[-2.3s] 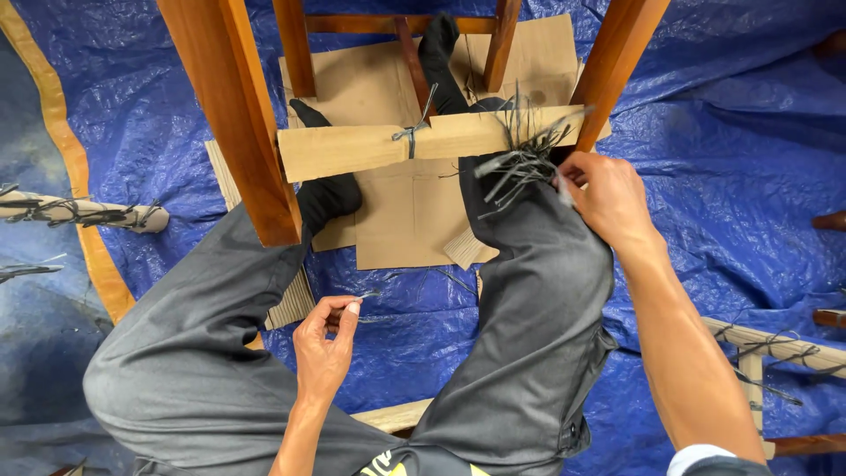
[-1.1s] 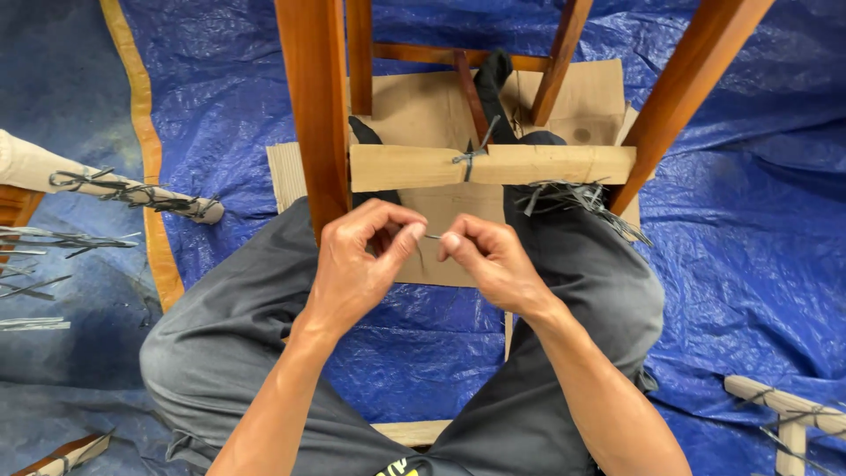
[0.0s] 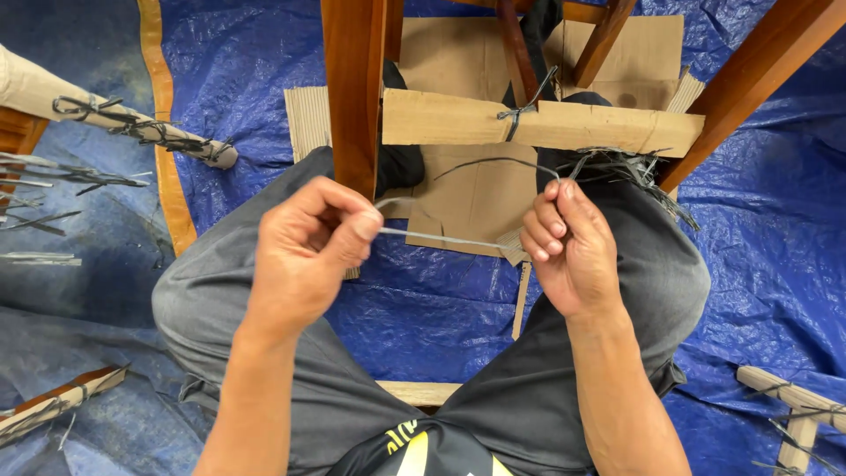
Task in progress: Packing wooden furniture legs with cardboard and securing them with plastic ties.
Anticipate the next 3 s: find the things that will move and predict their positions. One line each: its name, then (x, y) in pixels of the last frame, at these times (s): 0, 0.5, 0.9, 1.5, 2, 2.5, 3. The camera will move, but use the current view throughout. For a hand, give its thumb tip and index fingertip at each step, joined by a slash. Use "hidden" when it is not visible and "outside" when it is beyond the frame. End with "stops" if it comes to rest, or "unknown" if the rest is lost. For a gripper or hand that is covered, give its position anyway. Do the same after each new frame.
thin grey plastic tie: (443, 238) (382, 246) (244, 259) hidden hidden hidden hidden
left hand: (376, 221)/(371, 226) (344, 225)/(339, 215) (151, 278)/(145, 273) (97, 309)/(87, 331) (130, 307)/(127, 294) (147, 309)/(147, 296) (234, 312)/(230, 300)
right hand: (571, 185)/(552, 201) (558, 220)/(561, 215) (447, 260)/(440, 244) (503, 245)/(498, 235) (716, 213)/(724, 207) (627, 200)/(647, 182) (621, 193)/(644, 188)

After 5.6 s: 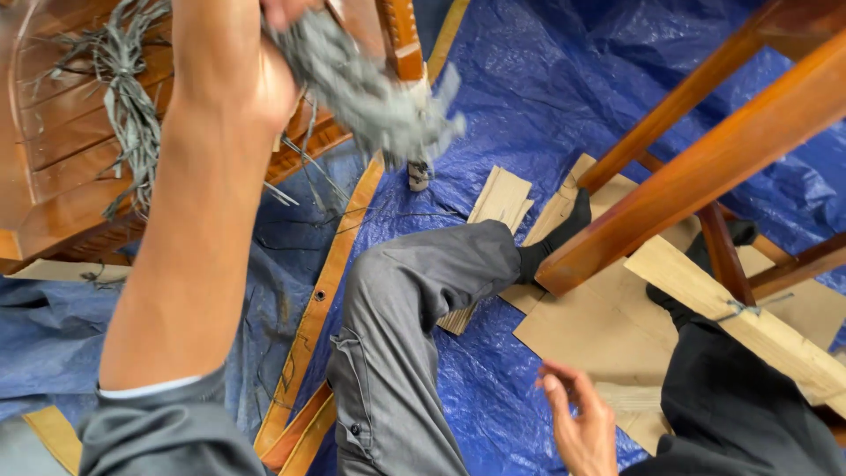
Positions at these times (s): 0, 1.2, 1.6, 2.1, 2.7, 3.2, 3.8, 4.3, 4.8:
large bundle of grey plastic ties: (354, 86) (841, 449) (820, 421) (842, 442) outside stops
grey plastic tie: hidden hidden hidden hidden hidden hidden outside (642, 373) (595, 363)
left hand: outside (766, 383)/(770, 389) (715, 345)/(708, 365) (667, 352)/(654, 337) (532, 372)/(529, 360) (530, 375)/(526, 361) (537, 390)/(540, 370) (656, 349)/(664, 363) (709, 323)/(737, 296)
right hand: (546, 383)/(545, 365) outside (802, 455)/(809, 469) outside outside outside outside (608, 397)/(598, 394) (602, 358)/(586, 343)

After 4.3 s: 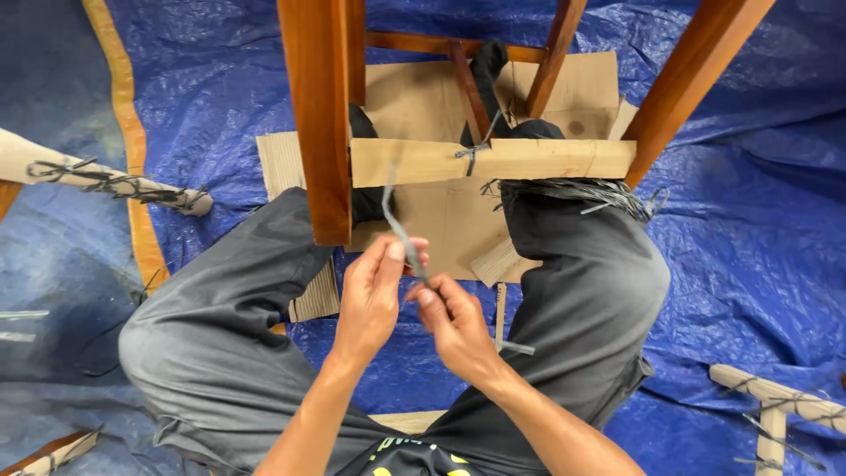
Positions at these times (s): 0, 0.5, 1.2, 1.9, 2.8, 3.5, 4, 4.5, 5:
grey plastic tie: (415, 262) (422, 261) (431, 181) (433, 170) (428, 151) (429, 174) (424, 152) stops
left hand: (392, 242)/(419, 242) (432, 177)/(430, 138) (429, 169)/(429, 140) (437, 132)/(428, 133) (427, 144)/(423, 132) (419, 179)/(422, 168) (425, 176)/(423, 166) (422, 174)/(416, 169) (425, 164)/(420, 154)
right hand: (413, 299)/(407, 301) (421, 254)/(405, 250) (452, 159)/(434, 180) (444, 160)/(437, 185) (424, 187)/(401, 200) (466, 126)/(448, 161) (410, 41)/(402, 77) (489, 175)/(455, 202) (416, 158)/(421, 123)

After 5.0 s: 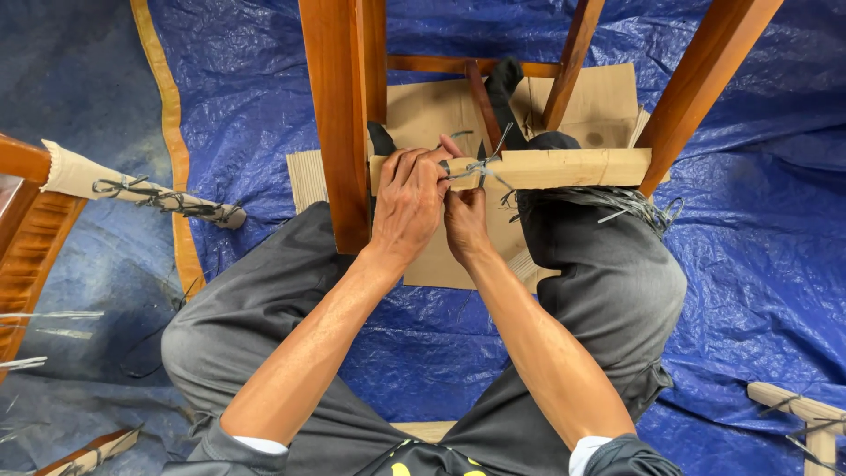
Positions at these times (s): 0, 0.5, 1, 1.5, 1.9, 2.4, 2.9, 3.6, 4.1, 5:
grey plastic tie: (446, 169) (449, 171) (446, 186) (442, 187) (445, 173) (452, 167) (448, 173) (450, 172) (449, 174) (438, 179)
left hand: (446, 180)/(441, 171) (447, 183)/(444, 172) (449, 214)/(443, 215) (445, 217)/(441, 228) (442, 219)/(428, 206) (439, 203)/(441, 205) (430, 236)/(431, 234) (427, 214)/(429, 218) (437, 259)/(440, 259) (422, 177)/(436, 157)
right hand: (439, 174)/(443, 141) (443, 195)/(436, 194) (447, 236)/(441, 240) (480, 213)/(471, 186) (459, 156)/(455, 149) (443, 97)/(447, 102) (462, 148)/(457, 151) (434, 120)/(443, 129) (454, 118)/(462, 129) (441, 191)/(441, 189)

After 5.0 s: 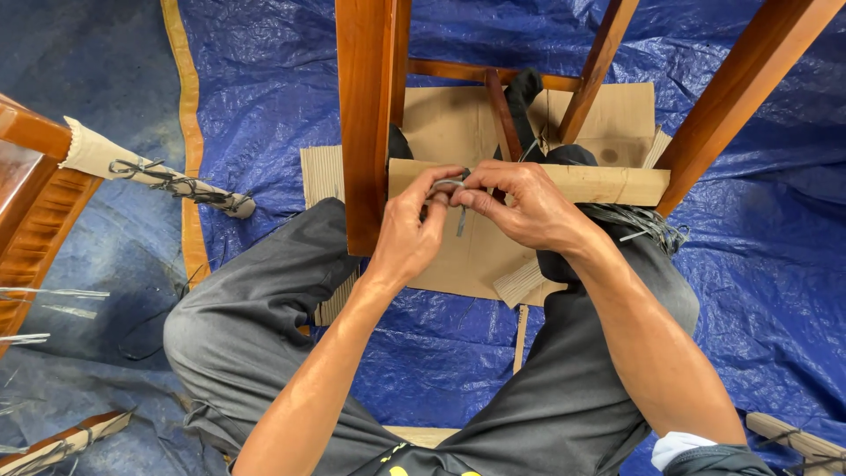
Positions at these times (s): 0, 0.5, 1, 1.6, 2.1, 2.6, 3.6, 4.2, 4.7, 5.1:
left hand: (442, 185)/(457, 165) (449, 177)/(462, 169) (450, 189)/(441, 186) (455, 226)/(441, 239) (453, 229)/(439, 238) (462, 168)/(445, 179) (460, 181)/(450, 150) (457, 171)/(462, 162) (449, 166)/(445, 162) (443, 164)/(447, 148)
right hand: (460, 199)/(459, 198) (480, 187)/(471, 178) (478, 162)/(479, 156) (470, 163)/(479, 161) (472, 154)/(475, 155) (461, 172)/(463, 170) (472, 184)/(470, 167) (475, 171)/(481, 158) (492, 191)/(496, 185) (578, 126)/(580, 125)

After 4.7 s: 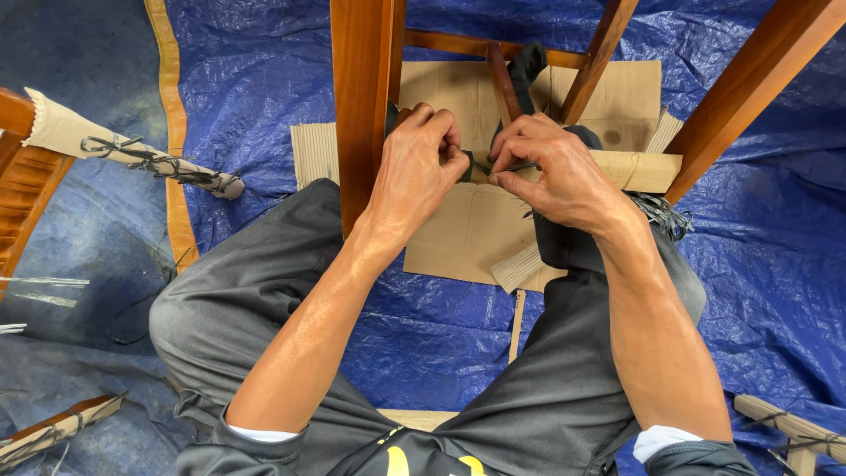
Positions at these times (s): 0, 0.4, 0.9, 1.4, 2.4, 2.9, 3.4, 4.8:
grey plastic tie: hidden hidden hidden hidden (617, 306) (478, 262) (415, 285) (430, 144)
left hand: (452, 150)/(448, 145) (447, 148)/(452, 131) (445, 147)/(455, 121) (444, 146)/(454, 120) (603, 307)/(619, 230) (466, 247)/(484, 245) (370, 257)/(398, 258) (427, 163)/(434, 169)
right hand: (497, 178)/(502, 172) (592, 111)/(594, 110) (678, 195)/(668, 193) (635, 212)/(645, 212) (658, 300)/(642, 299) (489, 299)/(493, 249) (471, 308)/(467, 311) (446, 131)/(454, 132)

